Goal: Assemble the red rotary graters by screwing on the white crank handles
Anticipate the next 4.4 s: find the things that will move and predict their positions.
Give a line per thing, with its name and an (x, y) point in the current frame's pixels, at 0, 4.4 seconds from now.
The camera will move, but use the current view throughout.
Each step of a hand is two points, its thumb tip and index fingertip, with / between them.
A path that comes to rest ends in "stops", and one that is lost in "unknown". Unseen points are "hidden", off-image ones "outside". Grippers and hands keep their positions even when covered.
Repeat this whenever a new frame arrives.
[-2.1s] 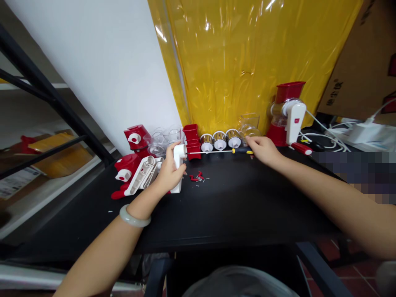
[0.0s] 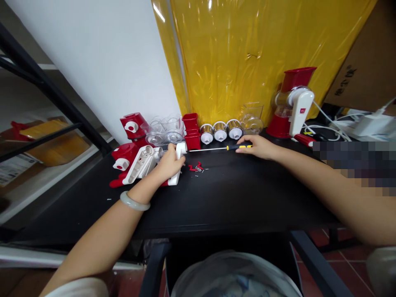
right hand: (235, 151)/(238, 147) (238, 141)/(239, 145)

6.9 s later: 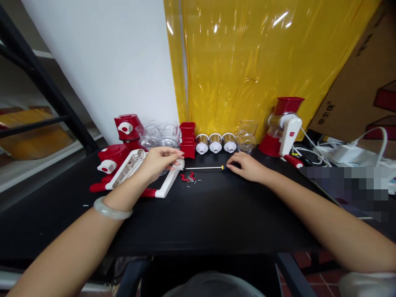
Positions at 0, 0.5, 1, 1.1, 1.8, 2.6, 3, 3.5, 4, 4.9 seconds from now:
white crank handle with red grip: (168, 181) (168, 181) (168, 181) (168, 181) (169, 181) (169, 180) (169, 180) (170, 178) (171, 176) (172, 172)
long screwdriver with black and yellow handle: (215, 167) (215, 167) (215, 167) (215, 167) (216, 167) (216, 164) (217, 162) (219, 157) (220, 156) (221, 151)
left hand: (184, 155)/(182, 155) (187, 159)/(184, 159) (183, 156)/(179, 154) (182, 156)/(175, 152) (185, 164)/(186, 158) (182, 163)/(184, 158) (182, 161)/(184, 156) (181, 158)/(184, 155) (180, 156)/(182, 152) (181, 153)/(178, 148)
right hand: (228, 166)/(227, 167) (227, 168)/(226, 168) (232, 170)/(233, 164) (233, 172)/(233, 165) (235, 171)/(234, 167) (233, 167)/(235, 163) (234, 164)/(237, 159) (236, 152)/(239, 146) (238, 144)/(242, 150) (243, 142)/(245, 142)

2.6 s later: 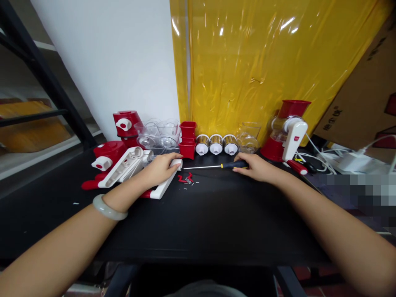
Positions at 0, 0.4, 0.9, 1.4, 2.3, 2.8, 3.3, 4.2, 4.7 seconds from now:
white crank handle with red grip: (165, 181) (165, 181) (167, 178) (168, 176) (169, 172) (166, 170) stops
long screwdriver with black and yellow handle: (215, 166) (217, 164) (219, 159) (220, 158) (222, 153) (223, 151) (217, 154) stops
left hand: (181, 163)/(182, 158) (180, 161)/(183, 156) (180, 158)/(183, 155) (179, 156)/(180, 151) (180, 152)/(177, 147) (177, 148)/(178, 148) (174, 145)/(176, 151) stops
right hand: (234, 170)/(235, 166) (234, 167)/(237, 161) (237, 155)/(240, 149) (240, 147)/(244, 152) (245, 144)/(247, 145) (247, 142)/(251, 143) (243, 146)/(241, 151) (244, 146)/(245, 143) (251, 141)/(243, 150)

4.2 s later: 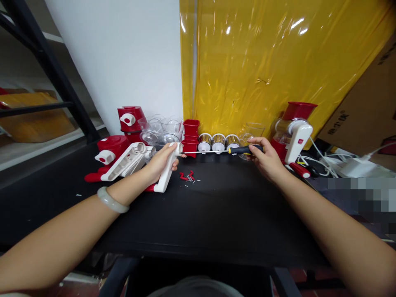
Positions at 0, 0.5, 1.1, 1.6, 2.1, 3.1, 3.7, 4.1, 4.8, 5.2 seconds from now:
right hand: (247, 146)/(248, 143) (254, 141)/(246, 150) (249, 143)/(250, 142) (253, 141)/(252, 142) (249, 143)/(248, 144) (249, 143)/(247, 146) (254, 139)/(247, 149) (248, 143)/(247, 146) (248, 151)/(249, 143) (249, 143)/(247, 151)

